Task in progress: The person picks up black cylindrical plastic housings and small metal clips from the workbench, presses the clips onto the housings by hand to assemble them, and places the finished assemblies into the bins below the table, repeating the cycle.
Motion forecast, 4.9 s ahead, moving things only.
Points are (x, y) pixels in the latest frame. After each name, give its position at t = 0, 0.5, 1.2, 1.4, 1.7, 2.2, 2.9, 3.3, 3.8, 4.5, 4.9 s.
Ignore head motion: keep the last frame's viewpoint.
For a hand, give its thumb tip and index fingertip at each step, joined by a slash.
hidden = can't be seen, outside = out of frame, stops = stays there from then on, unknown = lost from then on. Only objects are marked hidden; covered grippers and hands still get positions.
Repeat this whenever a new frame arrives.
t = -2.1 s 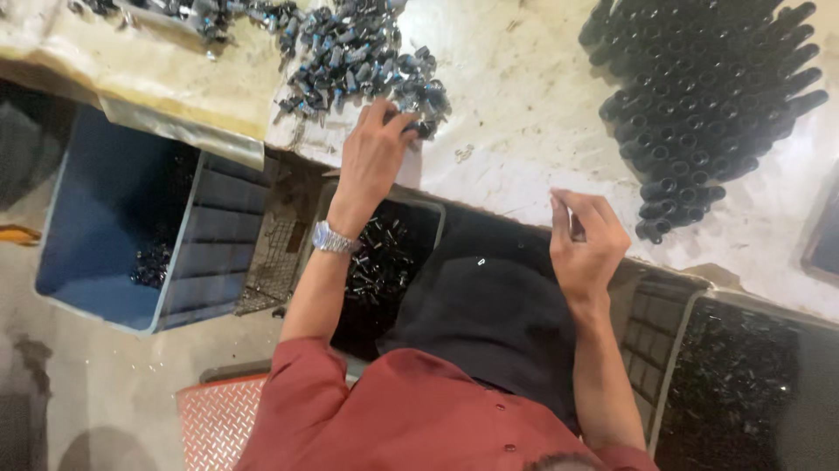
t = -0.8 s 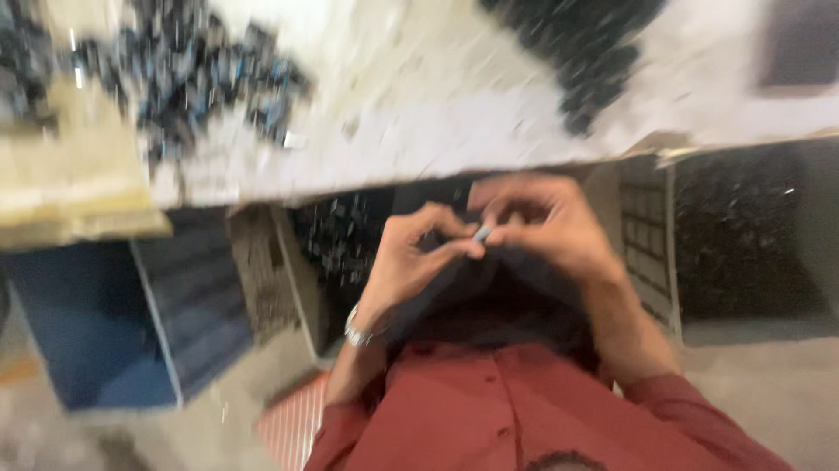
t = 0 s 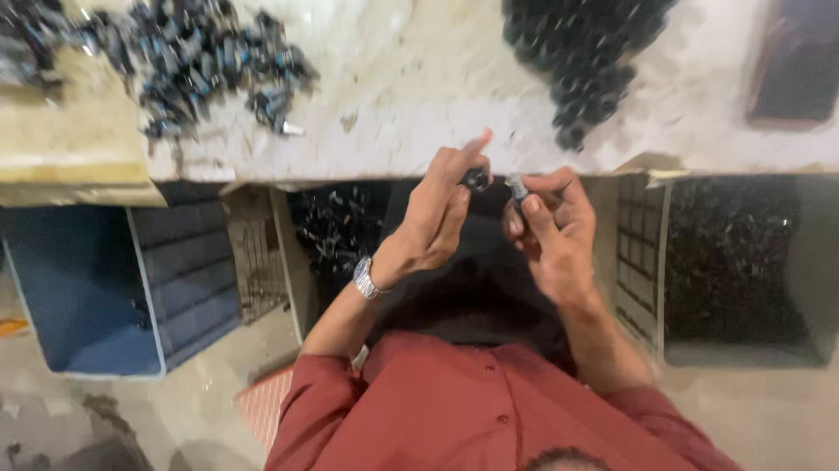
grey lock cylinder with key: (518, 191) (393, 238) hidden hidden hidden hidden hidden hidden hidden hidden hidden
black cylindrical housing: (476, 178) (374, 228) hidden hidden hidden hidden hidden hidden hidden hidden hidden
grey lock cylinder with key: hidden hidden (286, 89) (293, 95) (349, 133) (450, 201) (455, 202) (517, 211) (553, 195) (484, 225) hidden
black cylindrical housing: hidden hidden hidden hidden hidden hidden hidden hidden (520, 18) (475, 220) (302, 243)
left hand: (458, 196)/(477, 148) (356, 232)/(354, 195) (297, 122)/(289, 103) (295, 142)/(288, 119) (311, 135)/(294, 114) (449, 212)/(434, 194) (429, 223)/(431, 217) (449, 160)/(445, 138) (524, 31)/(505, 10) (463, 230)/(473, 201) (313, 225)/(321, 208)
right hand: (522, 200)/(524, 188) (403, 240)/(402, 215) (428, 133)/(426, 127) (424, 145)/(409, 124) (453, 190)/(434, 180) (468, 188)/(469, 184) (473, 191)/(474, 185) (528, 213)/(523, 203) (555, 212)/(558, 180) (470, 223)/(488, 208) (395, 170)/(395, 123)

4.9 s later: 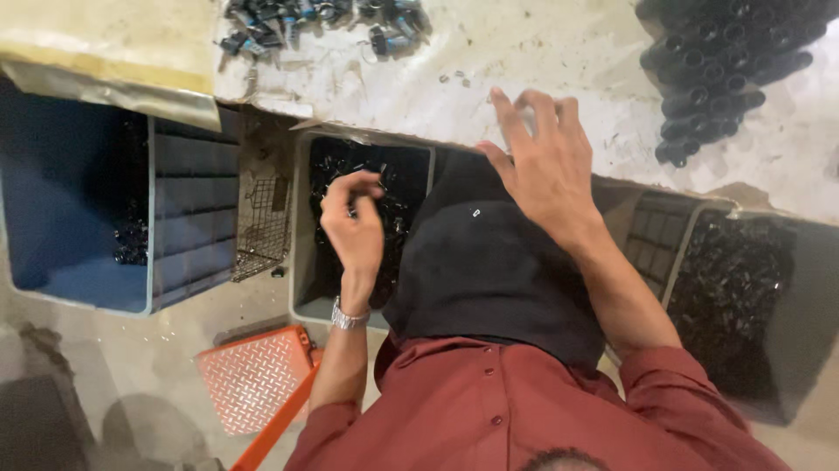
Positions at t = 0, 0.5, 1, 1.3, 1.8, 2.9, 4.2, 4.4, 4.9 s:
grey lock cylinder with key: (391, 43) (407, 76) (521, 208) (536, 209) (580, 221) hidden hidden hidden hidden
grey lock cylinder with key: hidden hidden hidden hidden hidden hidden hidden (560, 198) (539, 210)
left hand: (369, 190)/(383, 174) (420, 91)/(408, 69) (510, 209)/(517, 207) (523, 214)/(527, 208) (562, 177)/(560, 177) (525, 237)/(559, 200) unknown
right hand: (481, 149)/(497, 100) (571, 196)/(568, 182) (536, 205)/(548, 201) (549, 215)/(561, 210) (585, 225)/(588, 214) (530, 245)/(541, 234) (566, 199)/(575, 197) (565, 203)/(572, 201) (542, 210)/(561, 207)

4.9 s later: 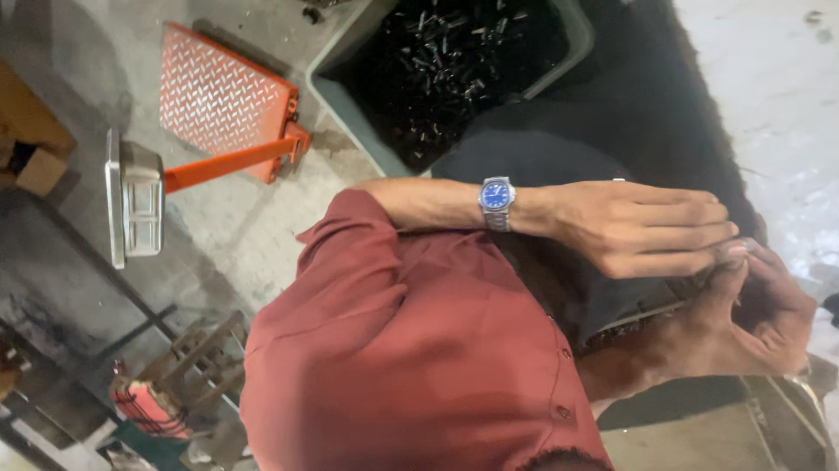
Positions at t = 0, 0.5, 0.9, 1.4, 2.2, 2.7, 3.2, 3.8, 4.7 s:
grey lock cylinder with key: (729, 253) (720, 272) (812, 365) (793, 329) hidden hidden hidden hidden hidden
black cylindrical housing: hidden hidden outside (805, 297) (551, 84) hidden hidden hidden hidden
grey lock cylinder with key: hidden hidden hidden hidden hidden outside (742, 257) (780, 288) (759, 292)
left hand: (684, 243)/(716, 239) (666, 271)/(711, 261) outside (777, 271)/outside (567, 82)/(615, 88) outside (732, 259)/(770, 253) (741, 277)/(779, 280) (729, 282)/(774, 292)
right hand: (732, 256)/(743, 265) (706, 279)/(699, 268) (799, 395)/outside (783, 352)/(788, 332) (734, 141)/(785, 126) (715, 195)/(740, 189) (744, 270)/(763, 276) (775, 312)/(783, 317) (736, 298)/(756, 309)

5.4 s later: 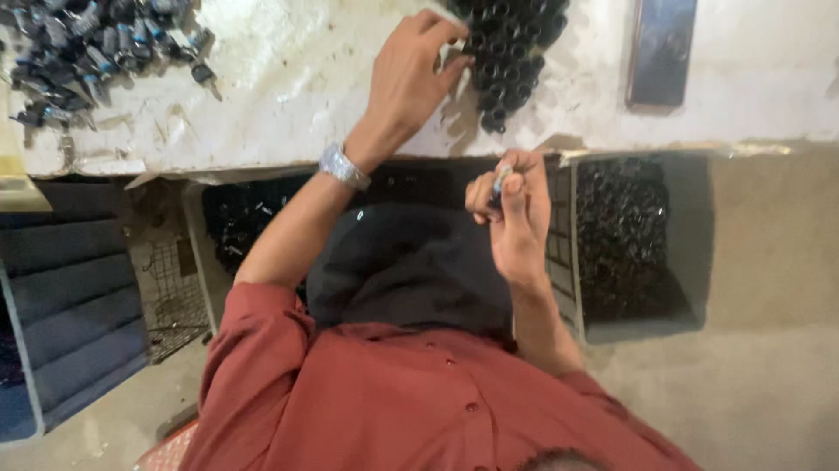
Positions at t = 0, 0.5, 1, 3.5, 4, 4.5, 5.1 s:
grey lock cylinder with key: (501, 186) (505, 165) (465, 182) hidden hidden hidden hidden
black cylindrical housing: (465, 48) (457, 54) (432, 173) hidden hidden hidden hidden
left hand: (470, 62)/(462, 32) (459, 80)/(438, 43) (435, 187)/(430, 170) (267, 247)/(267, 229) (248, 224)/(251, 214) (317, 184)/(317, 172) (300, 225)/(299, 217)
right hand: (512, 178)/(499, 171) (509, 172)/(511, 148) (476, 192)/(477, 182) unknown

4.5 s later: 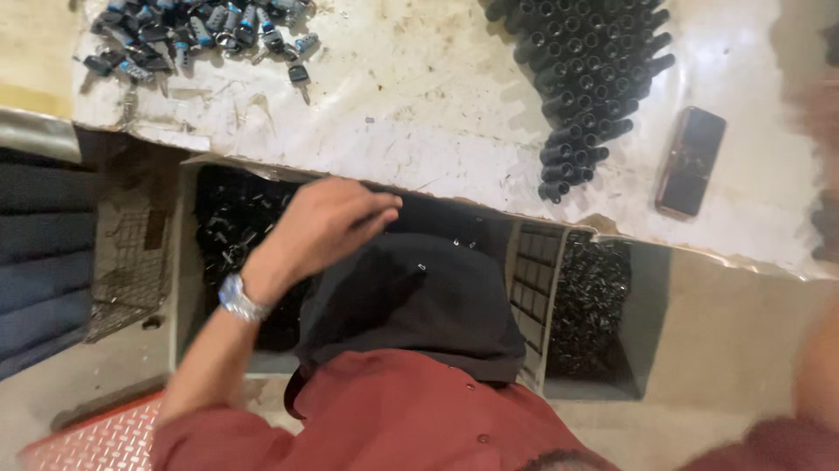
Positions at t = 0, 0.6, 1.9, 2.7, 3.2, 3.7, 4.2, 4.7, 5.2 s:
handful of small metal clips: hidden (562, 90) (449, 113) stops
grey lock cylinder with key: hidden hidden (308, 52) (428, 204) (463, 220) (492, 240) (506, 233) (450, 252) hidden
black cylindrical housing: hidden hidden hidden hidden hidden hidden (473, 153) (430, 249) hidden
left hand: (385, 219)/(387, 208) (344, 248)/(344, 240) (314, 77)/(300, 56) (422, 203)/(427, 188) (455, 225)/(463, 213) (453, 49)/(467, 30) (454, 154)/(483, 130) (422, 248)/(443, 202) (311, 160)/(319, 151)
right hand: (761, 116)/(763, 97) (560, 92)/(551, 75) (460, 161)/(470, 128) (478, 192)/(477, 180) (472, 223)/(480, 218) (504, 244)/(504, 232) (516, 241)/(512, 229) (435, 256)/(442, 254) (458, 194)/(473, 174)

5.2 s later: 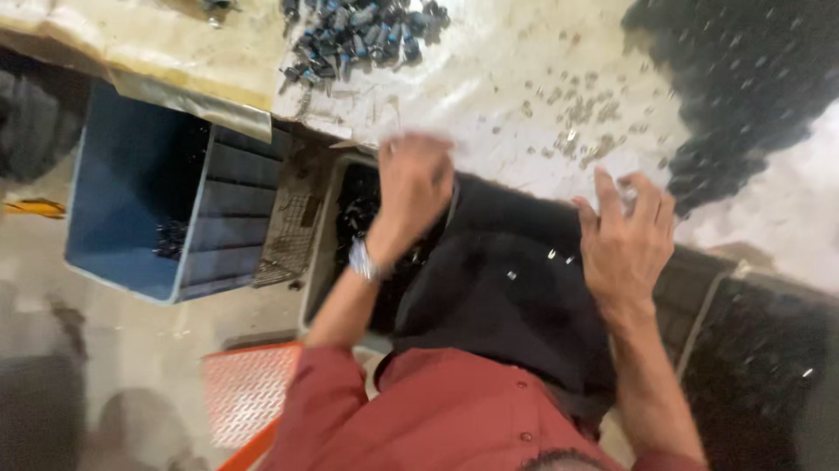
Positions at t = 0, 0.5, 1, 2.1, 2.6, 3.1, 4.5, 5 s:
grey lock cylinder with key: hidden hidden (549, 216) (676, 272) (629, 236) (550, 258) hidden hidden
black cylindrical housing: hidden hidden hidden outside (601, 222) hidden hidden hidden
grey lock cylinder with key: hidden hidden hidden hidden hidden hidden (452, 48) (466, 69)
left hand: (436, 154)/(445, 146) (402, 77)/(400, 77) (534, 222)/(548, 221) (643, 13)/outside (584, 224)/(619, 198) (541, 254)/(585, 199) (448, 81)/(454, 72) (465, 73)/(451, 65)
right hand: (578, 195)/(599, 175) (573, 198)/(580, 189) (555, 212)/(563, 216) (670, 286)/(675, 260) (646, 252)/(647, 241) (557, 286)/(555, 270) (574, 183)/(586, 166) (560, 200)/(570, 167)

